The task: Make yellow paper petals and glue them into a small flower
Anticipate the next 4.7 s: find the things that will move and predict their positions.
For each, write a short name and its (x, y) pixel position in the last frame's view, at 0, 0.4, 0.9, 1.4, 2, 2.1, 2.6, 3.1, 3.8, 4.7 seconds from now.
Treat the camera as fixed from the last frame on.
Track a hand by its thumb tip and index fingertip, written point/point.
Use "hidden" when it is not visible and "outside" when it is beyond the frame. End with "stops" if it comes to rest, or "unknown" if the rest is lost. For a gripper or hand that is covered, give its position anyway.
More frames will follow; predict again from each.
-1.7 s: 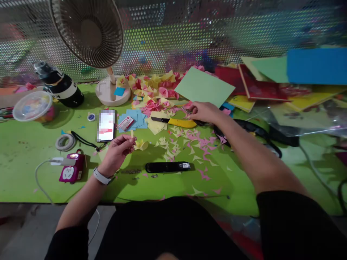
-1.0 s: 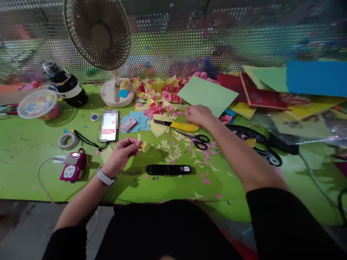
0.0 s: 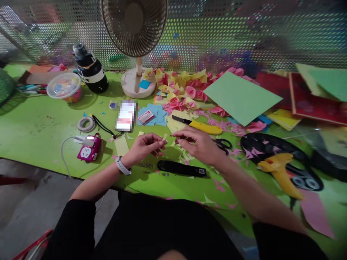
narrow yellow paper strip: (164, 139) (168, 144) (166, 137) (165, 133) (166, 137) (166, 137) (167, 139) (167, 139) (166, 140) (165, 143)
left hand: (166, 144)/(163, 144) (169, 150)/(167, 149) (165, 143)/(164, 144) (162, 140)/(162, 139) (164, 145)/(164, 142) (164, 145)/(164, 143) (164, 146)/(165, 144) stops
right hand: (177, 139)/(170, 138) (170, 143)/(170, 148) (184, 132)/(176, 127) (173, 145)/(169, 142) (170, 145)/(168, 147) (169, 146)/(167, 148) (170, 147)/(168, 150) (170, 146)/(169, 151) (167, 150)/(165, 151) (168, 150)/(164, 151)

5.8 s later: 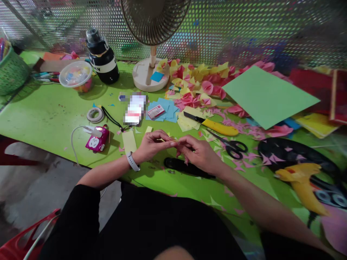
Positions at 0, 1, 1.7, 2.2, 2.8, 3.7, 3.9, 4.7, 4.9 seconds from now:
narrow yellow paper strip: (175, 142) (168, 134) (171, 136) (178, 135) (177, 136) (177, 139) stops
left hand: (176, 146)/(172, 143) (167, 129)/(166, 132) (170, 132)/(171, 137) (177, 141)/(177, 141) (175, 140)/(175, 138) (177, 145)/(174, 142) stops
right hand: (175, 147)/(174, 147) (184, 139)/(179, 126) (181, 141)/(179, 141) (183, 136)/(180, 135) (180, 142)/(180, 143) (178, 144)/(176, 147) (177, 145)/(175, 147) (177, 147)/(172, 148) (177, 147)/(172, 149)

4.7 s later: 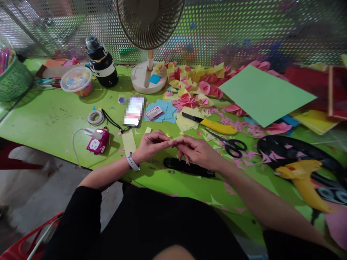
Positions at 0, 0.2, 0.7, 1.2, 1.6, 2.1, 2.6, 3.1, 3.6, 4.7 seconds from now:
left hand: (174, 145)/(172, 143) (175, 145)/(172, 143) (174, 144)/(173, 142) (173, 146)/(171, 143) (173, 145)/(171, 143) (174, 146)/(173, 142) (174, 147)/(169, 144) (173, 147)/(171, 144) (170, 141)/(167, 139) (171, 136)/(170, 139)
right hand: (175, 147)/(171, 148) (176, 147)/(171, 149) (176, 145)/(174, 147) (175, 146)/(174, 148) (174, 147)/(172, 148) (175, 146)/(173, 150) (174, 147)/(173, 149) (174, 146)/(174, 150) (184, 138)/(177, 133) (180, 145)/(175, 144)

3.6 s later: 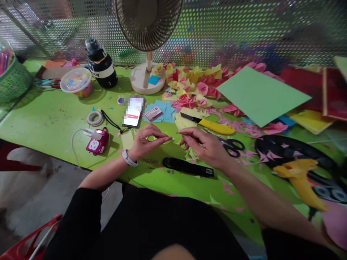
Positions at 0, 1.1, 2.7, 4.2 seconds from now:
narrow yellow paper strip: (172, 139) (172, 138) (159, 129) hidden
left hand: (168, 141)/(165, 139) (169, 136)/(169, 139) (162, 127)/(159, 126) (158, 129)/(157, 129)
right hand: (183, 138)/(176, 134) (179, 145)/(174, 144) unknown

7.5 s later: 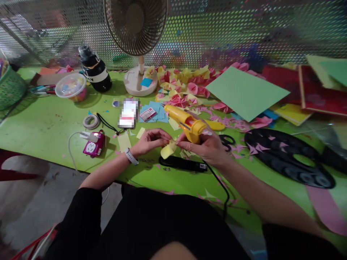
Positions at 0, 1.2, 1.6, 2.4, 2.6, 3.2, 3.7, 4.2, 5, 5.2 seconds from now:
yellow hot glue gun: (188, 124) (218, 128) (208, 133) (193, 142) (193, 142) (192, 142) (192, 142) (191, 142) (236, 146) (265, 156)
yellow paper petal piece: (168, 149) (164, 133) (162, 131) (162, 132) (162, 132) (162, 133) (162, 133) (163, 133) (159, 126) (158, 120)
left hand: (168, 141)/(169, 137) (168, 140)/(162, 138) (166, 137)/(158, 136) (166, 139)/(160, 139) (166, 139)/(160, 139) (166, 139)/(160, 139) (167, 140)/(160, 140) (167, 139)/(160, 140) (162, 130)/(155, 132) (159, 125)/(153, 126)
right hand: (179, 144)/(180, 131) (197, 139)/(197, 136) unknown

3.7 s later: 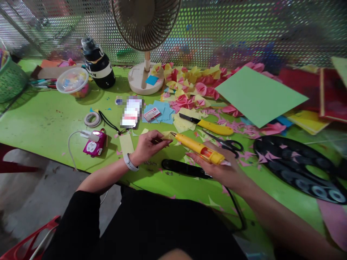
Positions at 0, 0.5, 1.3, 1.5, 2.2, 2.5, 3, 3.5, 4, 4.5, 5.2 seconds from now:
yellow hot glue gun: (199, 148) (199, 148) (247, 154) (275, 165) (281, 176) stops
narrow yellow paper strip: hidden hidden hidden hidden hidden (156, 136) (169, 129) (169, 131) (169, 132) (170, 129) hidden
yellow paper petal piece: (167, 136) (167, 136) (164, 128) (163, 122) (141, 103) (145, 108) (159, 121) (163, 124) (165, 127) stops
left hand: (172, 143)/(164, 143) (172, 143)/(164, 143) (168, 133)/(160, 134) (164, 128)/(158, 128) (139, 109)/(135, 112) (144, 112)/(140, 116) (159, 126)/(155, 126) (163, 132)/(157, 128) (165, 134)/(160, 130) (167, 138)/(164, 135) (166, 138)/(164, 137)
right hand: (189, 156)/(200, 160) (189, 156)/(202, 159) (240, 163)/(248, 155) (264, 173)/(283, 163) (206, 145)/(201, 142) (160, 138)/(155, 136) (169, 130)/(167, 130) (169, 134)/(169, 131) (170, 135)/(169, 135) (174, 133)/(170, 132) (177, 135)/(177, 126)

